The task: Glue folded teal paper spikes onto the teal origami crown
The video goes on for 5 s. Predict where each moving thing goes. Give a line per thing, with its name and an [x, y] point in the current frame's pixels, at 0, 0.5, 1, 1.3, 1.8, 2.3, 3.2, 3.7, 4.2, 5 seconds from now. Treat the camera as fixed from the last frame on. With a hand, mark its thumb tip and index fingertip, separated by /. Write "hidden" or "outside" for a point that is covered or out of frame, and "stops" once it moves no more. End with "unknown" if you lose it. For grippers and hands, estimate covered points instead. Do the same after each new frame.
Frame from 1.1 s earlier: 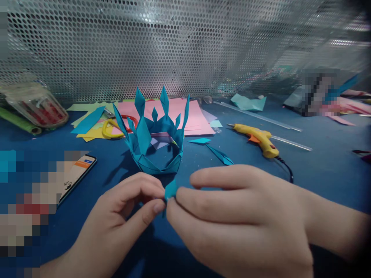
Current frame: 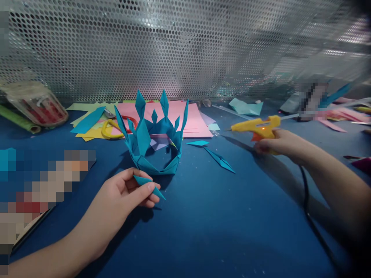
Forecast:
teal origami crown: [155, 144] [155, 144] [155, 144] [155, 145] [158, 145] [159, 145] [159, 145] [160, 145] [163, 146] [164, 146]
yellow hot glue gun: [259, 127] [237, 153] [210, 166] [206, 167] [212, 168] [215, 167] [219, 173] [221, 174] [228, 168] [231, 166]
left hand: [156, 179]/[151, 184] [158, 183]/[150, 183] [160, 185]/[152, 184] [161, 187]/[153, 184] [159, 185]/[154, 185] [158, 186]/[153, 185] [159, 186]/[152, 185] [160, 186]/[153, 185] [160, 185]/[152, 183] [158, 183]/[151, 183]
right hand: [256, 140]/[258, 143] [219, 161]/[226, 159] [207, 166]/[213, 171] [208, 163]/[216, 174] [217, 160]/[221, 172] [226, 160]/[224, 171] [224, 164]/[223, 174] [227, 164]/[225, 174] [225, 162]/[232, 174] [222, 166]/[239, 176]

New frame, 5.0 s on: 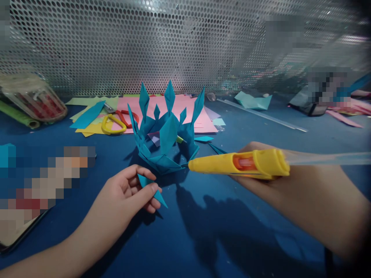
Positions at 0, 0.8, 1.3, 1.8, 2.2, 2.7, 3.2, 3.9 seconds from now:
folded teal paper spike: [152, 189] [148, 195] [150, 197] [151, 198] [151, 197] [151, 198] [151, 199] [147, 194]
yellow hot glue gun: [242, 164] [245, 163] [250, 157] [251, 155] [249, 156] [233, 150] [226, 155] [229, 150]
left hand: [160, 181]/[152, 180] [160, 190]/[157, 184] [159, 189]/[159, 158] [159, 191]/[159, 154] [162, 189]/[160, 152] [162, 192]/[159, 154] [162, 191]/[159, 155] [156, 181]/[151, 154]
right hand: [233, 164]/[249, 174] [237, 163]/[244, 169] [235, 170]/[262, 183] [238, 167]/[263, 180] [238, 171]/[258, 182] [219, 174]/[231, 170] [219, 173]/[227, 172] [230, 160]/[245, 148]

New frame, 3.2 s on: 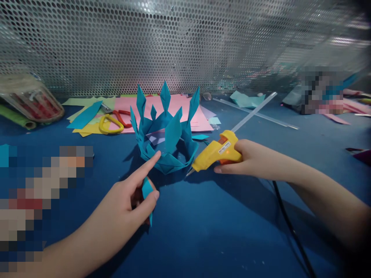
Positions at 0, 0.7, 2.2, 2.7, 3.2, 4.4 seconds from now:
teal origami crown: [166, 141] [162, 139] [166, 157] [163, 156] [163, 154] [171, 150]
yellow hot glue gun: [220, 152] [223, 148] [228, 147] stops
left hand: [159, 186]/[156, 153] [153, 177]/[148, 152] [150, 211]/[160, 209] [143, 214]/[166, 203] unknown
right hand: [214, 169]/[221, 168] [224, 157]/[238, 145] [195, 175]/[192, 183] [195, 176]/[196, 185] stops

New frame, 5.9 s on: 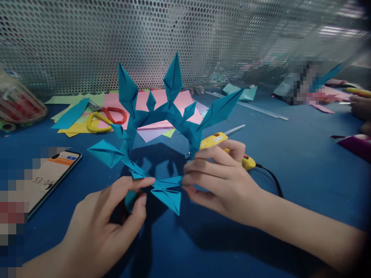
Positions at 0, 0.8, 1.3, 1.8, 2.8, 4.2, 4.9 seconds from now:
teal origami crown: [161, 148] [159, 150] [159, 149] [152, 150] [148, 144] stops
folded teal paper spike: [131, 201] [131, 199] [131, 199] [131, 195] [121, 182] [132, 195] [131, 195]
left hand: [137, 190]/[143, 190] [140, 192]/[147, 183] [139, 192]/[148, 184] [141, 187]/[145, 179] [129, 167]/[123, 166] [142, 189]/[148, 190] [141, 187]/[147, 190]
right hand: [183, 176]/[186, 184] [187, 179]/[186, 185] [184, 179]/[185, 189] [181, 176]/[175, 171] [190, 187]/[198, 189] [197, 156]/[198, 155] [193, 159]/[188, 151]

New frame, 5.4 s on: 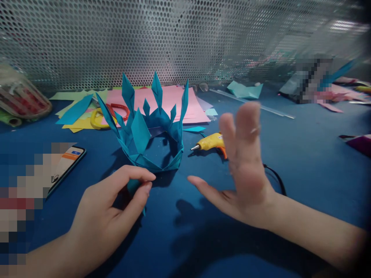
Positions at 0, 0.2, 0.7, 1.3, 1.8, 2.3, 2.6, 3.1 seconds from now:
teal origami crown: [152, 139] [152, 139] [169, 133] [171, 144] [154, 150] [153, 146] [149, 152] [151, 156]
folded teal paper spike: [134, 188] [135, 188] [135, 190] [138, 204] [136, 231] [134, 227] [137, 245] [138, 245]
left hand: [146, 182]/[151, 182] [144, 184]/[149, 183] [147, 185]/[153, 185] [163, 190]/[155, 186] [164, 199]/[146, 223] [161, 192]/[141, 224] [164, 204]/[143, 235] [164, 204]/[148, 232]
right hand: [201, 172]/[192, 148] [188, 168]/[178, 147] [179, 172]/[179, 175] [181, 177]/[187, 183] [178, 182]/[179, 192] [195, 180]/[191, 187] [175, 196]/[178, 190] [179, 183]/[182, 195]

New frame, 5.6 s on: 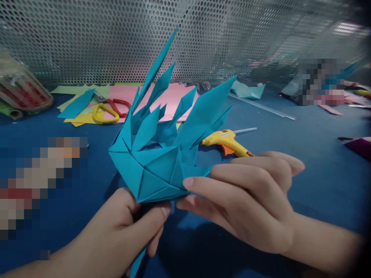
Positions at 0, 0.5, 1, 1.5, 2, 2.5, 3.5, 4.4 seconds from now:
folded teal paper spike: [140, 257] [144, 250] [144, 249] [144, 248] [145, 249] [145, 244] [145, 245] [145, 236]
left hand: [172, 208]/[149, 250] [170, 216]/[154, 246] [171, 211]/[156, 238] [171, 210]/[154, 240] [173, 217]/[154, 245] [173, 208]/[153, 240] [175, 215]/[156, 241] [171, 197]/[153, 231]
right hand: [189, 194]/[187, 185] [191, 190]/[192, 191] [211, 184]/[204, 187] [191, 194]/[193, 196] [190, 190]/[194, 195] [211, 187]/[218, 205] [187, 190]/[192, 196] [199, 201]/[227, 210]

